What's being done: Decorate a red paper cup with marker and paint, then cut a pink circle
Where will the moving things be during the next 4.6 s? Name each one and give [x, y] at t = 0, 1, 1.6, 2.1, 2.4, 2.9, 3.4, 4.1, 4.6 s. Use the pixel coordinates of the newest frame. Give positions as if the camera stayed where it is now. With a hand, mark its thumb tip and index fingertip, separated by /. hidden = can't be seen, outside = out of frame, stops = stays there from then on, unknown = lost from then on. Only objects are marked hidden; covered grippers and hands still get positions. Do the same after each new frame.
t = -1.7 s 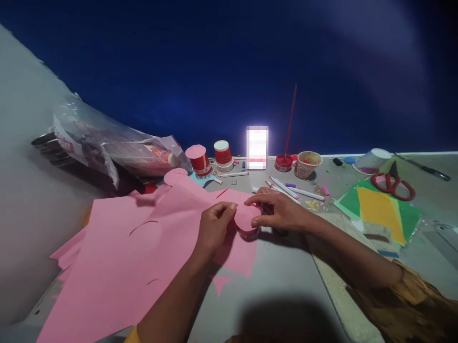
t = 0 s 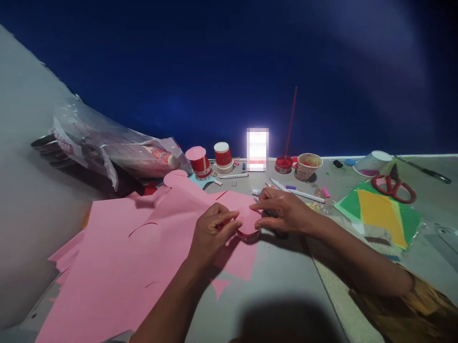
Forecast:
left hand: [240, 221]/[242, 215] [244, 210]/[230, 222] [243, 211]/[230, 223] [243, 211]/[230, 224] [242, 210]/[229, 224] [243, 208]/[231, 218] [237, 217]/[241, 212] [243, 224]/[242, 214] [239, 220]/[239, 213]
right hand: [254, 225]/[247, 211] [253, 226]/[247, 211] [253, 225]/[250, 212] [253, 226]/[250, 213] [253, 225]/[249, 212] [253, 225]/[248, 210] [253, 225]/[248, 211] [255, 224]/[246, 200] [258, 217]/[252, 206]

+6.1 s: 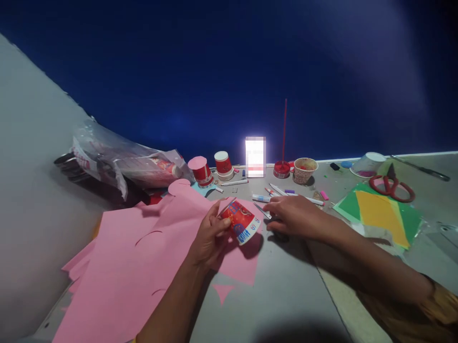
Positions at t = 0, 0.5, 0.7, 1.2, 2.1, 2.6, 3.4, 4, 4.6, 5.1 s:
red paper cup with pink circle on its base: [240, 221] [239, 218] [248, 202] [241, 216] [238, 226] [239, 226] [236, 212] [156, 224] [122, 176] [169, 180]
left hand: [234, 218]/[228, 198] [223, 214]/[233, 200] [203, 202]/[223, 197] [206, 201]/[228, 197] [223, 208]/[230, 200] [225, 208]/[230, 200] [235, 217]/[237, 219] [176, 229]/[162, 207] [146, 182]/[128, 170] [178, 186]/[164, 175]
right hand: [268, 225]/[266, 217] [258, 215]/[268, 224] [261, 203]/[277, 217] [251, 216]/[268, 230] [252, 221]/[263, 236] [252, 219]/[263, 234] [259, 212]/[263, 225] [248, 224]/[255, 230] [247, 233]/[255, 238] [249, 236]/[256, 241]

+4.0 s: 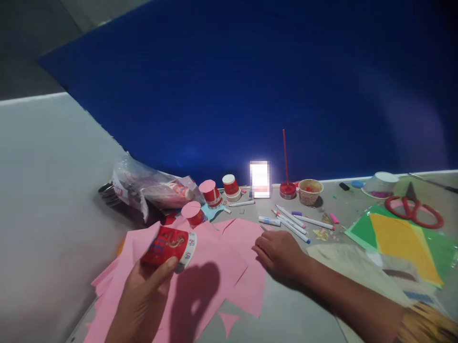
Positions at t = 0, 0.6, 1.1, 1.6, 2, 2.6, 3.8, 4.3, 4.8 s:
red paper cup with pink circle on its base: [170, 247] [147, 204] [183, 203] stops
left hand: [186, 252]/[176, 230] [165, 210]/[152, 198] [191, 208]/[180, 198] [194, 208]/[183, 199] [195, 212]/[183, 201] [194, 221]/[179, 208] [205, 215]/[193, 205] unknown
right hand: [255, 248]/[262, 254] [254, 257]/[263, 263] [256, 260]/[264, 267] [256, 259]/[265, 267] [257, 260]/[265, 267] [256, 260]/[263, 263] [257, 259]/[265, 265] stops

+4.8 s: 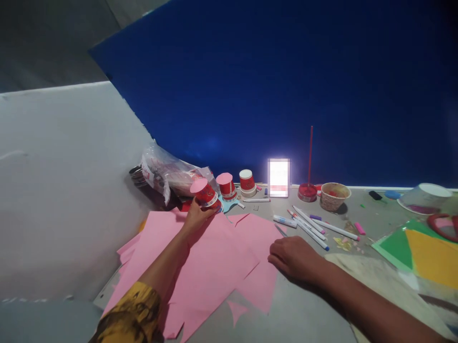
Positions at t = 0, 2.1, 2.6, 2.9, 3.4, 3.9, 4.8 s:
red paper cup with white base: [247, 181] [247, 181] [248, 180] [249, 181] [246, 172] [274, 221] [277, 274]
right hand: [270, 256]/[278, 263] [308, 239]/[317, 255] [305, 241]/[314, 257] [305, 241]/[314, 258] [303, 244]/[312, 260] [307, 239]/[305, 251] [303, 260]/[307, 257]

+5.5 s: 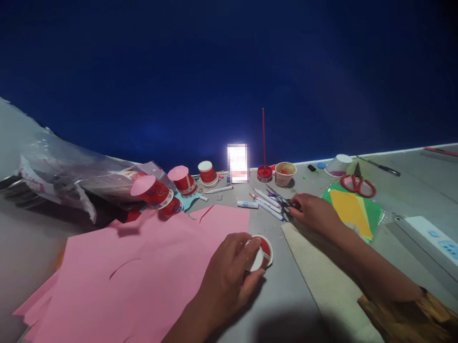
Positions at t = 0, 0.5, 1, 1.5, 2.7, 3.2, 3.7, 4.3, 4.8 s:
red paper cup with white base: [258, 253] [257, 247] [246, 243] [231, 234] [224, 228] [227, 228] [225, 228] [221, 228] [220, 223]
black-handled scissors: [284, 202] [294, 203] [290, 199] [299, 207] stops
white marker with blue end: [268, 209] [268, 209] [268, 209] [268, 209] [268, 209] [264, 206] [255, 196] [252, 200] [259, 206]
left hand: [253, 267]/[264, 243] [255, 262]/[264, 236] [248, 252]/[240, 219] [223, 230]/[225, 218] [227, 232]/[216, 213] [234, 231]/[223, 210] unknown
right hand: [289, 207]/[292, 209] [301, 211]/[300, 208] [281, 208]/[287, 209] [251, 202]/[252, 199] [273, 194]/[279, 200] [270, 213]/[274, 212] [260, 199]/[258, 190] [254, 208]/[255, 193] [267, 192]/[265, 198]

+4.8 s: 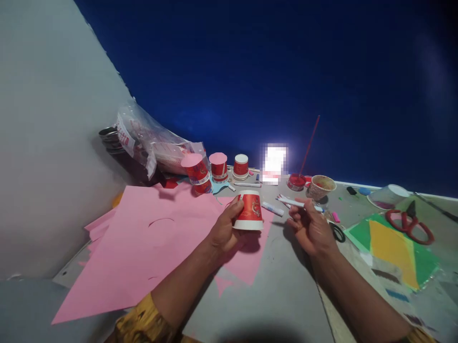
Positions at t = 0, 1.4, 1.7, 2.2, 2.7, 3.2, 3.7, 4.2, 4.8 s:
red paper cup with white base: [248, 211] [254, 215] [250, 217] [255, 219] [254, 223] stops
white marker with blue end: [301, 204] [296, 216] [297, 216] [298, 215] [299, 230] [290, 245] stops
left hand: [245, 199]/[250, 198] [245, 208]/[255, 208] [246, 207]/[254, 208] [248, 204]/[262, 214] [251, 207]/[259, 213] stops
right hand: [307, 195]/[298, 201] [291, 214]/[291, 218] [294, 210]/[292, 218] [297, 209]/[294, 216] [284, 227]/[284, 228] [276, 243]/[275, 243] stops

